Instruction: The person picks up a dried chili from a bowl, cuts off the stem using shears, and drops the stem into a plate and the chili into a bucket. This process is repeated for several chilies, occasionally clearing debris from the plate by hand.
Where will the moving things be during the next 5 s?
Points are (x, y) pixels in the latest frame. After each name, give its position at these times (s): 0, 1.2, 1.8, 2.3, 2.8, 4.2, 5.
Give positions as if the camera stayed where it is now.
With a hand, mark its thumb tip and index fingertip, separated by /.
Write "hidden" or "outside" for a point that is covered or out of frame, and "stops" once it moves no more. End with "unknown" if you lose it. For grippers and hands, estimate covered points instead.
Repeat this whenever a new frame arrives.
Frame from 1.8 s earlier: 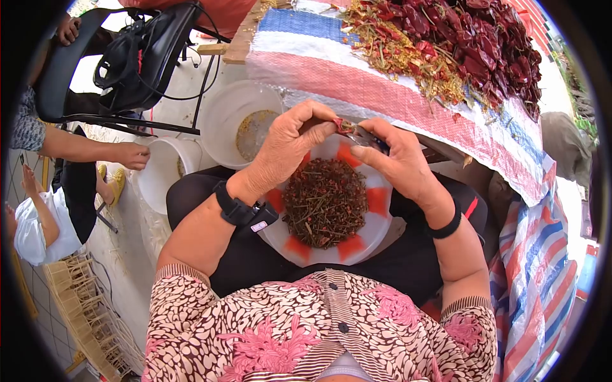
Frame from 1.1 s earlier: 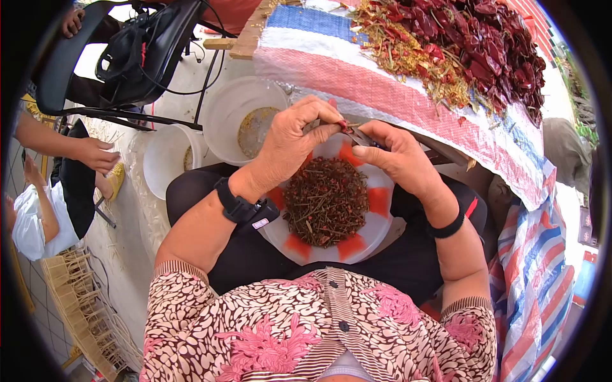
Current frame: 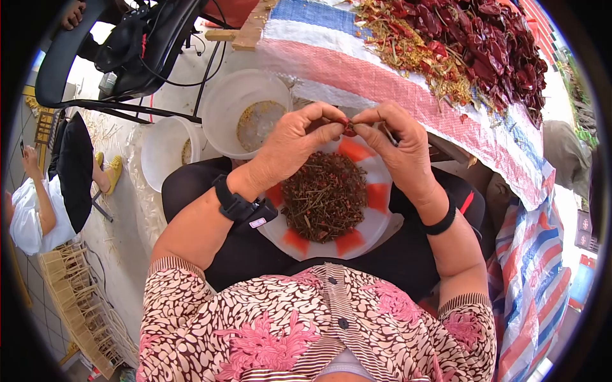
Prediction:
small metal shears: (385, 133) (356, 121) (347, 122) (338, 141) (320, 161) hidden (382, 145)
dried red chili: (348, 128) (321, 109) (320, 115) (312, 141) (297, 156) hidden hidden
left hand: (342, 131)/(344, 122) (320, 112)/(323, 107) (321, 119)/(323, 117) (316, 139)/(318, 139) (298, 155)/(304, 156) (258, 133)/(261, 116) (301, 140)/(302, 129)
right hand: (359, 134)/(359, 120) (345, 126)/(351, 120) (340, 129)/(344, 123) (328, 147)/(336, 141) (319, 157)/(315, 168) (341, 200)/(339, 180) (369, 168)/(363, 151)

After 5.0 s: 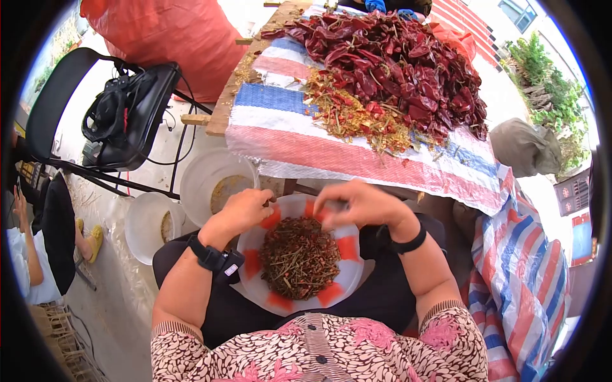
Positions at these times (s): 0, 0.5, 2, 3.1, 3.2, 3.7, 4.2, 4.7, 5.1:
small metal shears: (335, 205) (391, 110) (302, 179) (286, 186) (286, 186) hidden hidden hidden hidden
dried red chili: hidden (377, 106) (280, 173) (274, 185) (277, 187) (274, 192) (275, 199) (268, 220) (265, 237)
left hand: (270, 210)/(270, 201) (277, 216)/(281, 206) (281, 178)/(281, 170) (278, 189)/(275, 186) (280, 191)/(276, 188) (272, 184)/(276, 183) (277, 188)/(279, 189) (268, 212)/(268, 211) (261, 230)/(259, 230)
right hand: (327, 225)/(320, 213) (384, 109)/(392, 108) (291, 183)/(294, 176) (283, 193)/(291, 183) (284, 192)/(290, 187) (285, 188)/(287, 191) (283, 197)/(290, 190) (280, 208)/(283, 224) (279, 221)/(281, 241)

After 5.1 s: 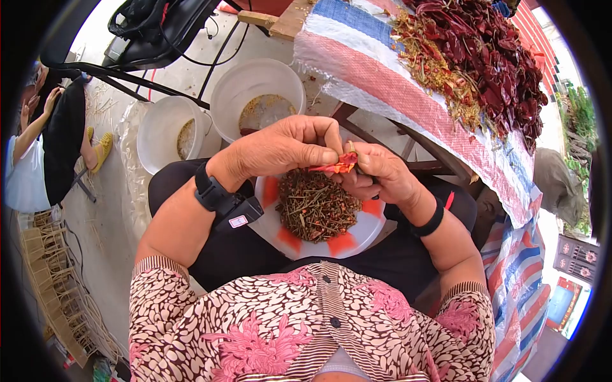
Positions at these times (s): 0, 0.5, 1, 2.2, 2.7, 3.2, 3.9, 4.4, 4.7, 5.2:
small metal shears: hidden (353, 172) hidden hidden hidden (404, 187) (391, 193) (384, 196) (380, 195) (387, 208)
dried red chili: hidden hidden hidden (483, 115) (377, 147) (357, 145) (355, 161) (352, 165) (351, 166) (358, 187)
left hand: (334, 156)/(326, 156) (286, 117)/(288, 108) (293, 123)/(297, 119) (377, 135)/(383, 139) (367, 140)/(386, 147) (359, 152)/(367, 146) (358, 170)/(362, 161) (356, 174)/(355, 167) (354, 177)/(353, 170) (355, 176)/(361, 177)
right hand: (358, 152)/(347, 176) (347, 183)/(351, 170) (392, 149)/(383, 125) (478, 121)/(481, 108) (367, 192)/(357, 172) (394, 194)/(399, 178) (380, 200)/(389, 179) (377, 203)/(384, 186) (368, 195)/(373, 187) (375, 209)/(380, 193)

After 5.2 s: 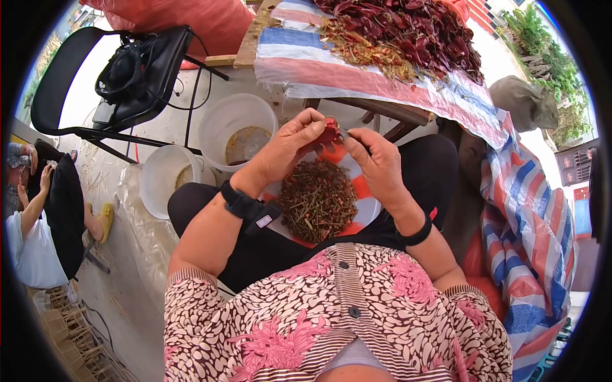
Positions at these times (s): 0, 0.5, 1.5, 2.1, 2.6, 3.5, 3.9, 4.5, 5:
small metal shears: (356, 141) (348, 147) (352, 158) (349, 160) (348, 156) (347, 180) (346, 175) (345, 172) (345, 178)
dried red chili: (328, 133) (328, 147) (322, 142) (326, 154) (327, 153) (323, 172) (326, 173) (327, 169) (329, 176)
left hand: (321, 124)/(327, 127) (328, 143)/(326, 143) (316, 143)/(315, 140) (324, 154)/(323, 150) (327, 148)/(323, 151) (319, 170)/(316, 168) (324, 169)/(323, 168) (329, 163)/(329, 169) (330, 168)/(328, 177)
right hand: (346, 143)/(347, 135) (347, 155)/(352, 142) (354, 162)/(345, 163) (337, 165)/(336, 158) (337, 158)/(339, 150) (342, 187)/(340, 178) (337, 182)/(343, 169) (339, 177)/(345, 166) (337, 184)/(341, 172)

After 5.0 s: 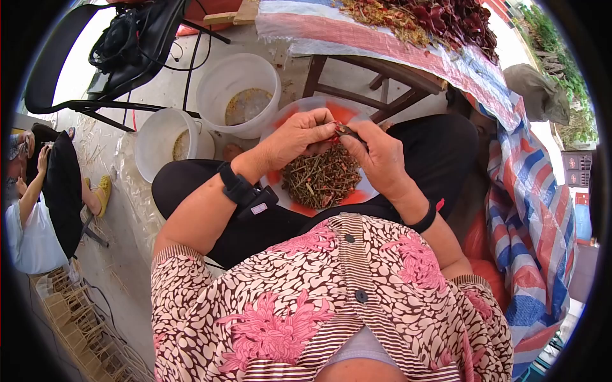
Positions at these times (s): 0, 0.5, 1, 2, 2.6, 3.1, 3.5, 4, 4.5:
small metal shears: (353, 136) (354, 153) (346, 154) (340, 121) (344, 137) (346, 152) (439, 35) (442, 21) (354, 92)
dried red chili: (335, 133) (335, 145) (324, 134) (312, 111) (322, 119) (265, 106) (255, 109) (242, 112) (242, 112)
dried red chili: hidden hidden hidden hidden hidden hidden hidden (431, 12) (339, 78)
left hand: (336, 124)/(334, 134) (334, 134)/(333, 142) (320, 130)/(317, 135) (311, 112)/(312, 107) (316, 113)/(317, 113) (263, 108)/(267, 104) (272, 101)/(276, 84) (299, 93)/(305, 82) (328, 69)/(334, 64)
right hand: (344, 141)/(348, 129) (357, 137)/(347, 161) (349, 144)/(337, 162) (331, 127)/(335, 111) (338, 126)/(328, 125) (337, 165)/(340, 145) (434, 36)/(439, 33) (430, 20)/(435, 20) (329, 90)/(331, 85)

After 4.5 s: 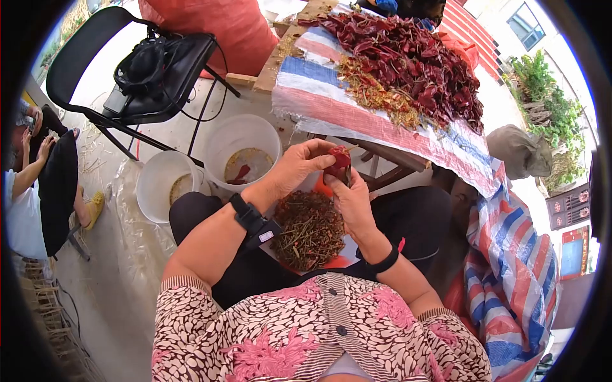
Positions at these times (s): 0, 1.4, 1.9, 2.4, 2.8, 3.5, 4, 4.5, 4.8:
small metal shears: (349, 178) (337, 178) (344, 200) (343, 200) (341, 215) (345, 221) (330, 222) (386, 84) (371, 57)
dried red chili: (338, 164) (322, 171) (328, 177) (325, 187) (318, 191) (283, 169) (269, 160) (258, 153) (258, 153)
left hand: (331, 156)/(335, 150) (321, 166)/(323, 174) (325, 174)/(327, 179) (327, 186)/(328, 191) (317, 189)/(323, 189) (285, 166)/(288, 165) (270, 167)/(271, 148) (283, 173)/(282, 168) (286, 167)/(289, 165)
right hand: (328, 175)/(330, 169) (334, 182)/(339, 173) (346, 182)/(337, 191) (342, 188)/(332, 195) (348, 197)/(334, 214) (337, 204)/(327, 216) (329, 228)/(327, 215) (378, 87)/(385, 83) (361, 61)/(371, 52)

